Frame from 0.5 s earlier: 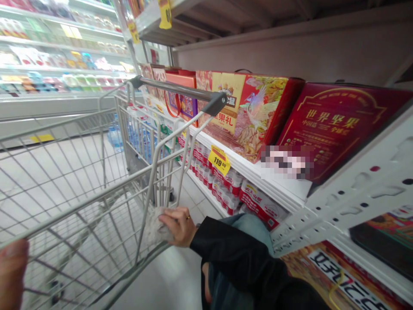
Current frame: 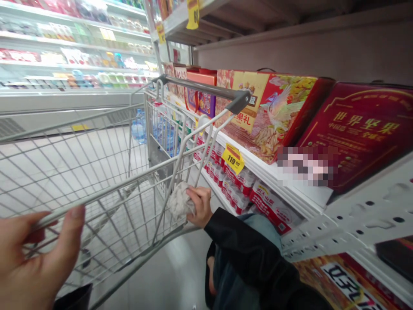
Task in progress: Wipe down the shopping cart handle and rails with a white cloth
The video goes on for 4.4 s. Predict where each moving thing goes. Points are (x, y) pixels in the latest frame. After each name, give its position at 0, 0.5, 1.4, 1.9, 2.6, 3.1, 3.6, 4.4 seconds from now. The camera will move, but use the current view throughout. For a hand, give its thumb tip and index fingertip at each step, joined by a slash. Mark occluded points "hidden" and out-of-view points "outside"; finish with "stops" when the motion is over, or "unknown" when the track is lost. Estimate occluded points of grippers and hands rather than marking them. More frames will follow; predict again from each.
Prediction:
white cloth: (181, 201) (172, 213) (151, 256) (164, 231) (166, 232) (181, 202) (172, 218) (181, 195)
right hand: (183, 213)/(185, 195) (177, 225)/(174, 211) (159, 250)/(150, 253) (167, 237)/(162, 232) (171, 232)/(166, 230) (185, 213)/(184, 201) (175, 223)/(172, 218) (185, 208)/(185, 193)

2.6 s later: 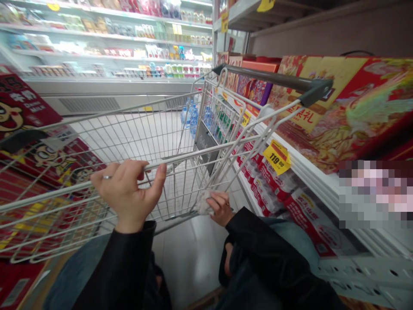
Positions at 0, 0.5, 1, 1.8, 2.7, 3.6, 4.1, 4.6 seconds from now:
white cloth: (205, 203) (223, 182) (213, 193) (226, 176) (248, 150) (264, 139) (234, 175) (223, 187)
right hand: (208, 204)/(206, 202) (225, 193)/(228, 182) (215, 199)/(214, 193) (227, 188)/(232, 175) (253, 161)/(260, 142) (263, 147)/(283, 132) (238, 183)/(240, 174) (229, 194)/(228, 185)

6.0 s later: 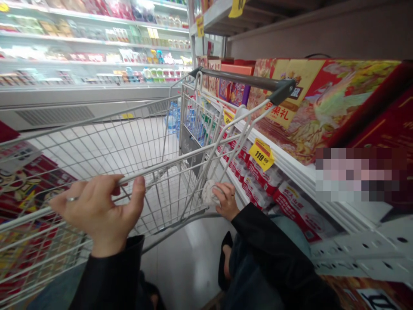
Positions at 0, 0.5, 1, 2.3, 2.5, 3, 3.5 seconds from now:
white cloth: (210, 194) (217, 175) (243, 136) (161, 219) (137, 214) (185, 165) (103, 190)
left hand: (142, 183)/(124, 186) (141, 183)/(124, 186) (144, 179)/(128, 184) (195, 235)/(172, 220) (162, 220)/(136, 210) (191, 174)/(175, 148) (130, 188)/(102, 179)
right hand: (218, 199)/(212, 191) (216, 184)/(222, 174) (236, 144)/(260, 130) (161, 235)/(171, 220) (162, 254)/(153, 228) (208, 137)/(205, 136) (197, 139)/(204, 151)

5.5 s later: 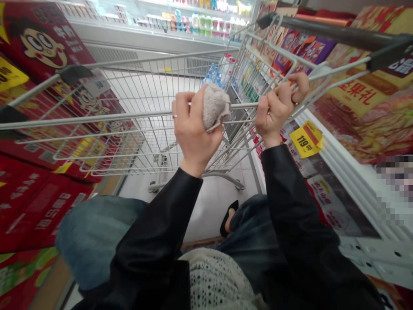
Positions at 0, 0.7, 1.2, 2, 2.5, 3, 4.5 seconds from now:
white cloth: (214, 106) (250, 101) (153, 105) (144, 114) (185, 121) (154, 123) (9, 149)
left hand: (221, 114)/(208, 91) (252, 113)/(243, 89) (170, 107)/(154, 106) (160, 116)/(143, 103) (192, 127)/(180, 107) (161, 127)/(144, 109) (42, 147)/outside

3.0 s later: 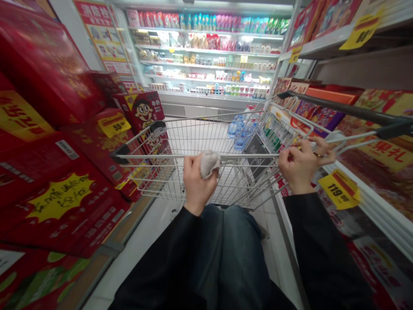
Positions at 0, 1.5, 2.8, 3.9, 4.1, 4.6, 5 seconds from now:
white cloth: (208, 164) (125, 171) (201, 169) (265, 177) (254, 190) (244, 193) (238, 182)
left hand: (212, 166)/(205, 155) (138, 171)/(118, 169) (204, 174)/(194, 165) (253, 188)/(268, 175) (245, 196)/(259, 185) (234, 196)/(249, 183) (226, 193)/(239, 177)
right hand: (284, 151)/(283, 157) (236, 154)/(241, 163) (275, 155)/(275, 162) (282, 159)/(270, 162) (282, 159)/(271, 161) (276, 158)/(271, 161) (269, 159)/(272, 161)

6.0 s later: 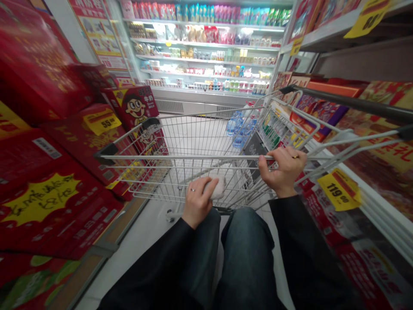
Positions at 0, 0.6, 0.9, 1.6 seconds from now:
white cloth: (215, 188) (200, 192) (196, 185) (178, 190)
left hand: (203, 197)/(216, 182) (190, 199)/(199, 183) (185, 195)/(193, 178) (170, 199)/(175, 184)

